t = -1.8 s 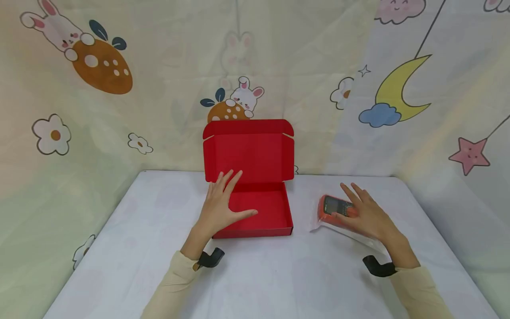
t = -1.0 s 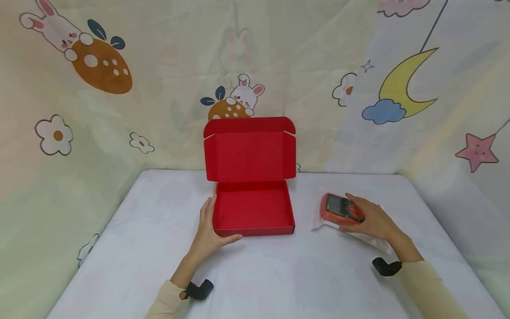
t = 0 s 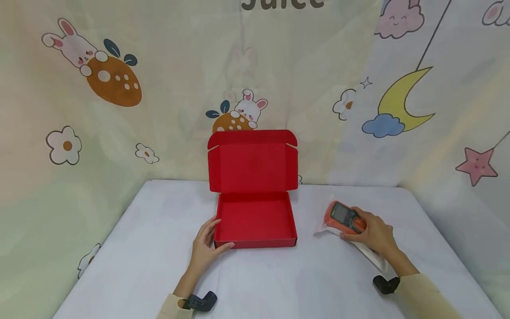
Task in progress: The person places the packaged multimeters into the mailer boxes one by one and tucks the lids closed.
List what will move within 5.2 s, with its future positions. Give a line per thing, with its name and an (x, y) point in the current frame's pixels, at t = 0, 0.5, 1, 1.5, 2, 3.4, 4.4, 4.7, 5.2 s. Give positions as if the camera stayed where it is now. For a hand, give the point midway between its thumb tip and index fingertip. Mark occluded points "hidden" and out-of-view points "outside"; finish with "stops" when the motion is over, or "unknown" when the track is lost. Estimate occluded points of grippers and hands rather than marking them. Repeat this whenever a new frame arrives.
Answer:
orange multimeter in plastic bag: (351, 222) (349, 221) (345, 221) (332, 220) (318, 220) (298, 210) (278, 212) (273, 213) (261, 214)
right hand: (350, 223) (349, 222) (345, 222) (331, 221) (318, 221) (296, 212) (274, 214) (270, 214) (258, 216)

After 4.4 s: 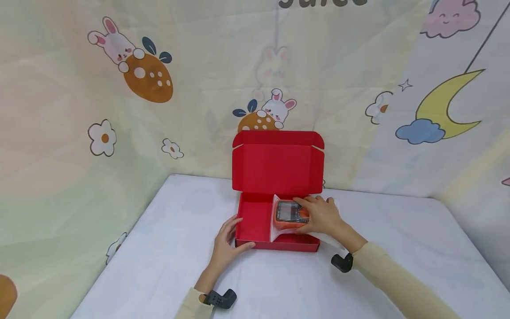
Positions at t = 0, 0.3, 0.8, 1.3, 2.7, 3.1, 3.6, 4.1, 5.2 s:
orange multimeter in plastic bag: (301, 215) (296, 215) (283, 215) (272, 215) (280, 218) stops
left hand: (249, 231) (249, 231) (249, 230) (249, 230) (233, 210) (227, 178) (235, 166) (241, 172) (235, 175)
right hand: (297, 217) (293, 217) (280, 217) (268, 217) (307, 195) (328, 171) (328, 168) (320, 174) (323, 180)

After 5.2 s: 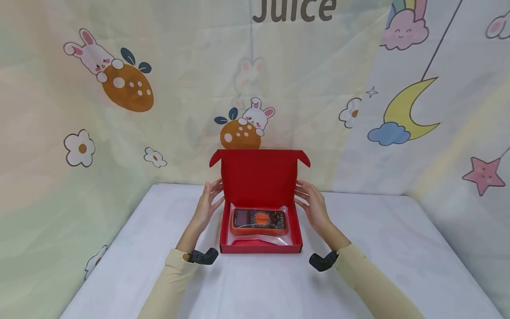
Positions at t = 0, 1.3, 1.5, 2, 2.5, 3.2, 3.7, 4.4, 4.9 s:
red mailer box: (261, 214) (260, 219) (260, 221) (260, 221) (260, 222) stops
left hand: (218, 181) (214, 192) (213, 193) (208, 189) (219, 197) (220, 210) (219, 222) (220, 236) (220, 248)
right hand: (303, 183) (308, 196) (307, 197) (316, 189) (303, 198) (304, 211) (304, 223) (303, 237) (303, 249)

